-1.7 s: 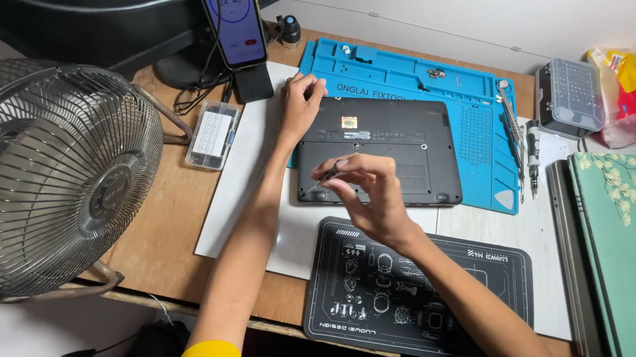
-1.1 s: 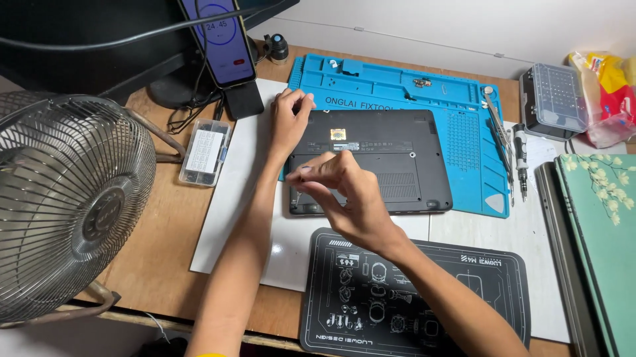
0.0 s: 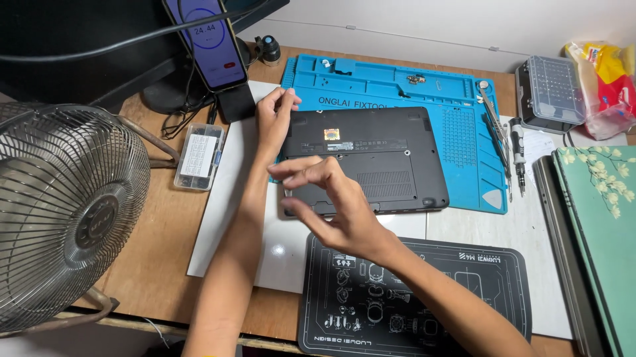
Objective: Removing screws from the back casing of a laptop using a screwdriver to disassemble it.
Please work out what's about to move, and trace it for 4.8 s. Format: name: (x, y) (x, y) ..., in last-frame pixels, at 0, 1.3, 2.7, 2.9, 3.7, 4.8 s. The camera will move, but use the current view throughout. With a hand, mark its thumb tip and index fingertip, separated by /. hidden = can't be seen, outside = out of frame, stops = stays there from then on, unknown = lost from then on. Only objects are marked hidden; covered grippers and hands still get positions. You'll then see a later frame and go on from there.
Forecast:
black precision screwdriver: (288, 188) (285, 191) (443, 109) (446, 107) (452, 113) (447, 117)
right hand: (283, 200)/(287, 185) (290, 200)/(278, 181) (455, 94)/(480, 71) (456, 93)/(481, 70) (470, 99)/(492, 81) (456, 108)/(479, 94)

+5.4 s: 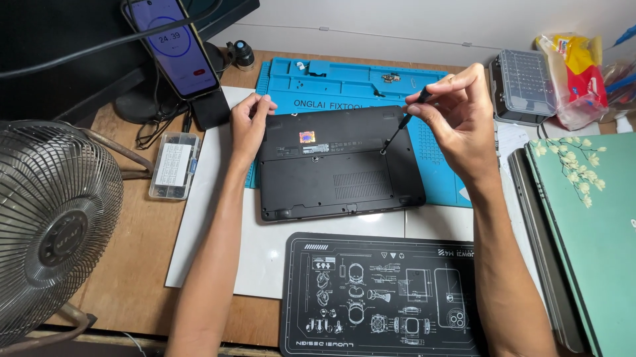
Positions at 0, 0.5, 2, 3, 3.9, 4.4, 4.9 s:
black precision screwdriver: (406, 119) (402, 115) (420, 58) stops
right hand: (412, 105)/(436, 92) (400, 111)/(429, 87) (423, 40)/(449, 15) (432, 38)/(453, 19) (418, 38)/(451, 25) (425, 33)/(449, 23) (441, 30)/(455, 20)

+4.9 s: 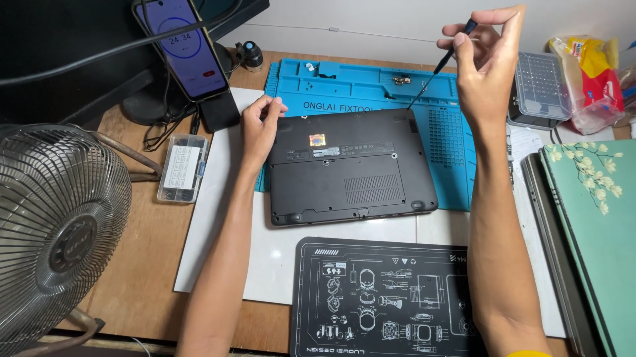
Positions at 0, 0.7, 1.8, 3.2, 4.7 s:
black precision screwdriver: (442, 62) (439, 64) (440, 63) (443, 43) (355, 74)
left hand: (278, 99)/(284, 115) (278, 98)/(285, 114) (277, 99)/(285, 114) (281, 100)/(286, 117) (301, 113)/(306, 116)
right hand: (462, 33)/(478, 23) (441, 37)/(473, 26) (459, 38)/(474, 20) (455, 31)/(486, 11) (375, 61)/(411, 45)

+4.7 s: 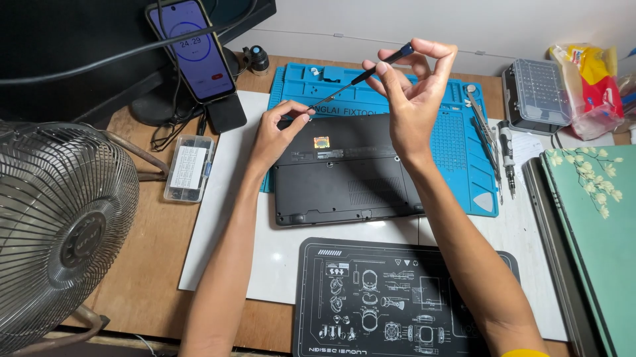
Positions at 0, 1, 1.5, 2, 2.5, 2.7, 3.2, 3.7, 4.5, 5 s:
black precision screwdriver: (362, 77) (350, 86) (350, 90) (270, 195) (256, 209) (256, 212) (268, 208) (262, 210) (280, 149) (276, 152)
left hand: (307, 115)/(312, 118) (310, 119)/(315, 120) (311, 117)/(308, 93) (271, 94)/(288, 93) (275, 95)/(290, 94) stops
right hand: (381, 65)/(416, 50) (364, 77)/(391, 62) (361, 78)/(391, 66) (279, 200)/(280, 178) (264, 213)/(263, 201) (259, 231)/(266, 207) (260, 231)/(272, 202) (265, 214)/(262, 205) (286, 153)/(293, 136) (280, 151)/(287, 136)

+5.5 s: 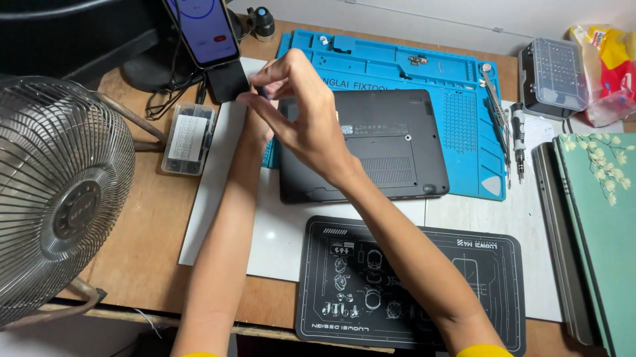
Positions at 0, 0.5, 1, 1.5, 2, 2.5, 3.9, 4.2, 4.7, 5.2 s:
black precision screwdriver: (264, 94) (276, 93) (274, 77) (276, 92) (282, 81) (283, 87) (276, 84) (278, 86) (274, 89) (285, 97)
left hand: (279, 78)/(281, 89) (290, 82)/(295, 91) (266, 122)/(274, 128) (253, 131)/(265, 135) (250, 134)/(265, 135) (277, 64)/(298, 68) (287, 67)/(288, 73) (282, 71)/(290, 75) (276, 71)/(293, 74) (291, 66)/(304, 60)
right hand: (245, 97)/(256, 82) (255, 95)/(270, 87) (274, 83)/(269, 75) (252, 99)/(268, 84) (277, 75)/(281, 64) (266, 84)/(273, 67) (275, 82)/(273, 67) (271, 89)/(272, 64) (267, 92)/(270, 68) (289, 84)/(285, 59)

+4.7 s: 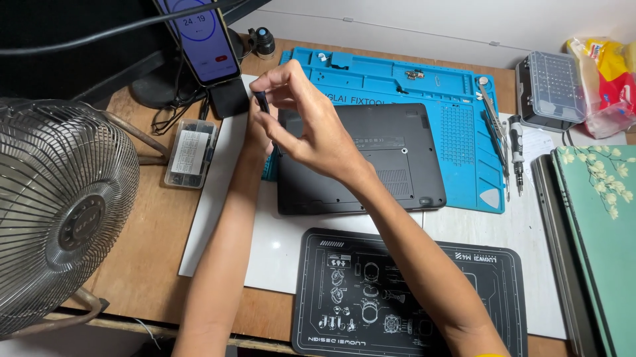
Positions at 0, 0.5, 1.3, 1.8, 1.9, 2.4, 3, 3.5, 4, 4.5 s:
black precision screwdriver: (265, 111) (276, 118) (346, 57) (345, 57) (348, 56) (369, 64) (455, 169) (455, 175) (450, 179) (453, 173)
left hand: (272, 90)/(289, 91) (287, 84)/(300, 78) (302, 95)/(315, 100) (307, 98)/(309, 102) (307, 98)/(310, 101) (293, 91)/(305, 79) (298, 87)/(309, 84) stops
right hand: (259, 113)/(261, 92) (280, 105)/(274, 83) (364, 43)/(390, 19) (363, 44)/(390, 20) (366, 42)/(395, 19) (393, 47)/(436, 29) (467, 162)/(503, 144) (474, 174)/(497, 161) (467, 183)/(491, 166) (472, 171)/(499, 156)

